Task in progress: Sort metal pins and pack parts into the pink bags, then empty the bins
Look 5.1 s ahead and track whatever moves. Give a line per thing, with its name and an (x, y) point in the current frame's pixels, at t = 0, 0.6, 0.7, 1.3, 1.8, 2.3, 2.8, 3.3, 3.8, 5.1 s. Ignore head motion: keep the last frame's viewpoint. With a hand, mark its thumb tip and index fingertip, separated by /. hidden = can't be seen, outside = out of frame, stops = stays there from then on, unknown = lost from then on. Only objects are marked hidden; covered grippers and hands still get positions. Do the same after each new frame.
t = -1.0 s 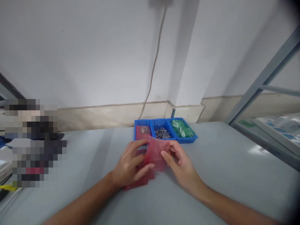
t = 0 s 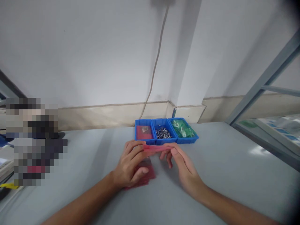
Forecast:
pink plastic bag with small parts: (157, 149) (156, 149) (155, 147) (156, 150) (156, 153) (157, 156) stops
left hand: (147, 170)/(154, 155) (145, 152)/(143, 154) (146, 153)/(141, 141) (150, 155)/(151, 154) (151, 159)/(151, 157) (152, 160)/(154, 158) (153, 162)/(155, 159) (153, 162)/(154, 160) (151, 160)/(153, 160) (151, 161)/(153, 159)
right hand: (172, 148)/(162, 150) (162, 154)/(161, 158) (162, 154)/(159, 157) (160, 155)/(160, 158) (159, 156)/(156, 156) (159, 159)/(156, 159) (159, 159)/(156, 160) (160, 157)/(158, 163) (158, 158)/(157, 160) (158, 159)/(157, 159)

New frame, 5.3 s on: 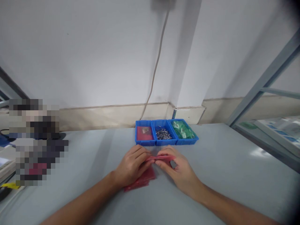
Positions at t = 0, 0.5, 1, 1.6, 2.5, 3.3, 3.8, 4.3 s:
pink plastic bag with small parts: (158, 158) (158, 158) (159, 157) (158, 156) (152, 146) (155, 148) (158, 148) (158, 155)
left hand: (152, 161)/(153, 160) (152, 162)/(153, 161) (152, 162)/(154, 160) (151, 160)/(149, 164) (144, 150)/(141, 157) (146, 153)/(150, 152) (148, 161)/(155, 151) (143, 153)/(152, 148)
right hand: (158, 160)/(157, 159) (158, 159)/(156, 161) (158, 159)/(157, 162) (159, 157)/(158, 162) (163, 150)/(164, 153) (165, 150)/(160, 149) (166, 149)/(163, 149) (165, 147)/(163, 138)

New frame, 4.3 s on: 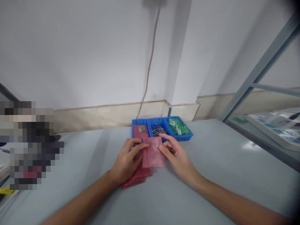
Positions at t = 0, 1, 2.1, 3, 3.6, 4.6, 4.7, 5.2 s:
pink plastic bag with small parts: (154, 152) (155, 144) (142, 131) stops
pink plastic bag with small parts: (141, 172) (141, 172) (141, 172) (141, 172) (145, 157) (153, 155) stops
left hand: (139, 151)/(148, 146) (147, 159)/(152, 156) (140, 144)/(141, 133) (137, 145)/(141, 134) (131, 143)/(141, 135) (145, 155)/(145, 156) (145, 155)/(146, 155) (148, 159)/(147, 158)
right hand: (161, 144)/(159, 136) (162, 142)/(163, 148) (160, 144)/(160, 142) (153, 159)/(146, 155) (157, 155)/(149, 153) (161, 147)/(160, 149) (161, 147)/(160, 149) (160, 150)/(158, 151)

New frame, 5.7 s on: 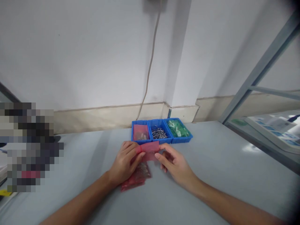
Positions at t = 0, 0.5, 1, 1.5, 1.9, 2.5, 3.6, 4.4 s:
left hand: (142, 153)/(143, 156) (143, 153)/(143, 156) (143, 153)/(144, 155) (147, 158)/(146, 155) (147, 158)/(147, 153) (146, 158)/(146, 155) (146, 158)/(145, 155) (141, 156)/(149, 149)
right hand: (156, 154)/(156, 153) (156, 154)/(155, 155) (156, 154)/(157, 157) (156, 153)/(158, 159) (157, 153)/(155, 155) (155, 155)/(153, 154) (156, 152)/(154, 155) (155, 152)/(160, 143)

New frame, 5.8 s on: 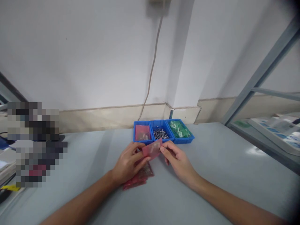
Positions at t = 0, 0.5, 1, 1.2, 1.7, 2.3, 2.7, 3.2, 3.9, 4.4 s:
pink plastic bag with small parts: (152, 150) (155, 153) (150, 147) (151, 147) (152, 150) (158, 159) (148, 137) (150, 145) (152, 155) (151, 143)
left hand: (147, 158)/(148, 158) (148, 167)/(153, 158) (140, 158)/(152, 150) (142, 158)/(151, 146) (143, 155)/(150, 149) (149, 162)/(151, 161) (143, 151)/(147, 142) (140, 152)/(148, 147) (144, 154)/(146, 142) (148, 155)/(150, 140)
right hand: (161, 147)/(162, 154) (163, 144)/(165, 156) (162, 145)/(156, 148) (161, 149)/(157, 148) (158, 152)/(158, 150) (161, 146)/(161, 145) (164, 142)/(160, 144) (159, 153)/(158, 152) (159, 151)/(162, 158) (160, 148)/(159, 144)

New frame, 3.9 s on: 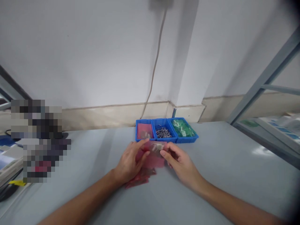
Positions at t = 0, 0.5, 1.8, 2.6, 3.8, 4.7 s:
pink plastic bag with small parts: (154, 154) (154, 142) (144, 128) (145, 131) stops
pink plastic bag with small parts: (147, 171) (147, 171) (147, 171) (147, 171) (156, 154) (152, 152)
left hand: (146, 152)/(148, 141) (151, 154)/(152, 139) (149, 149)/(142, 129) (143, 143)/(144, 135) (143, 151)/(155, 146) (147, 151)/(148, 156)
right hand: (162, 150)/(165, 157) (163, 147)/(162, 142) (163, 148)/(161, 145) (161, 149)/(159, 148) (164, 147)/(163, 150) (161, 150)/(162, 153)

